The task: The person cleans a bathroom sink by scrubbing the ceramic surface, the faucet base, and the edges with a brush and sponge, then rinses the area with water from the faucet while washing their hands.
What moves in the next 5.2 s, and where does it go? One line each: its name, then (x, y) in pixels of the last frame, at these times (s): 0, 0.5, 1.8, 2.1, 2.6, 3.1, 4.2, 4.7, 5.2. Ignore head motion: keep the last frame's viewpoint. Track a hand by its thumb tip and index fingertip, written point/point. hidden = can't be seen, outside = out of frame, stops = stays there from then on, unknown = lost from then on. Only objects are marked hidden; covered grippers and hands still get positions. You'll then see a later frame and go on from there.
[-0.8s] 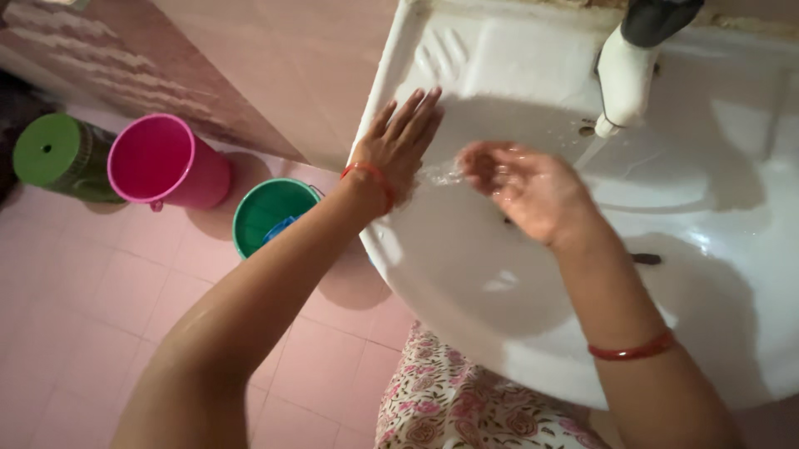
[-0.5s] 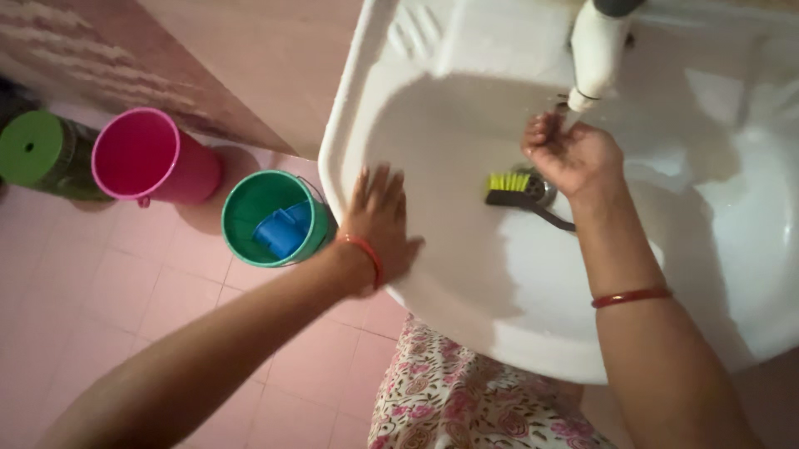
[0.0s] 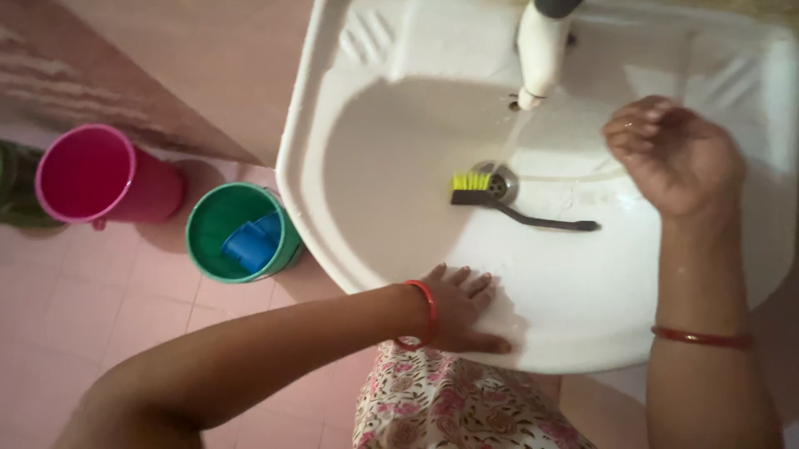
left hand: (515, 349)/(493, 309) (697, 226)/(722, 150) (529, 160)/(540, 168) (509, 157)/(520, 164) (456, 124)/(456, 69) (502, 98)/(512, 39) (451, 110)/(455, 49) (380, 184)/(371, 113) (381, 225)/(366, 159)
right hand: (663, 112)/(670, 119) outside/(793, 23) (600, 80)/(662, 51) (648, 90)/(707, 69) (520, 155)/(512, 147) (523, 53)/(501, 47) (477, 97)/(466, 89) (531, 122)/(523, 118) (513, 122)/(505, 119)

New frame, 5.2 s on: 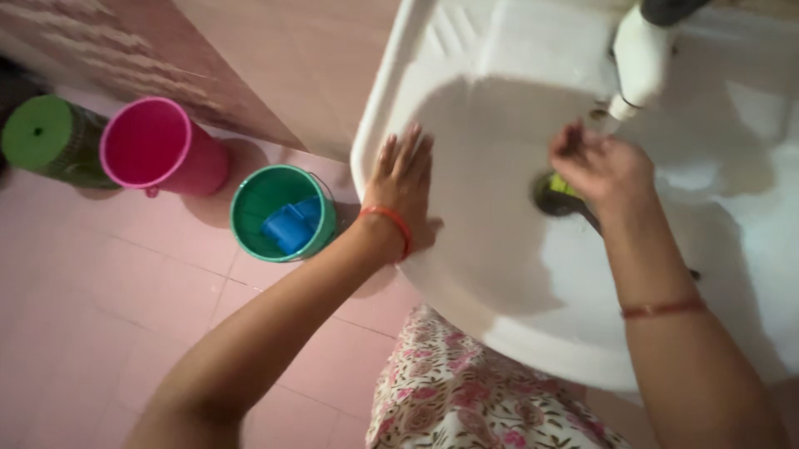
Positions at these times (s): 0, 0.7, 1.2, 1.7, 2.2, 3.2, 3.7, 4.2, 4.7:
black scrub brush with yellow-green bristles: (593, 222) (593, 222) (593, 222) (593, 222) (593, 222) (593, 222) (593, 222) (616, 239) (620, 240)
black faucet knob: (674, 9) (674, 9) (674, 9) (674, 9) (674, 9) (657, 2) (675, 2) stops
left hand: (443, 224)/(434, 156) (585, 335)/(575, 294) (634, 396)/(654, 344) (719, 423)/outside (792, 247)/outside (591, 179)/(583, 185) (508, 274)/(548, 211) (524, 231)/(528, 208) (561, 224)/(560, 191)
right hand: (592, 128)/(585, 124) (617, 248)/(609, 274) (622, 141)/(603, 139) (603, 145)/(588, 145) outside (620, 2)/outside (632, 232)/(627, 215) (700, 237)/(712, 241) (689, 233)/(707, 228)

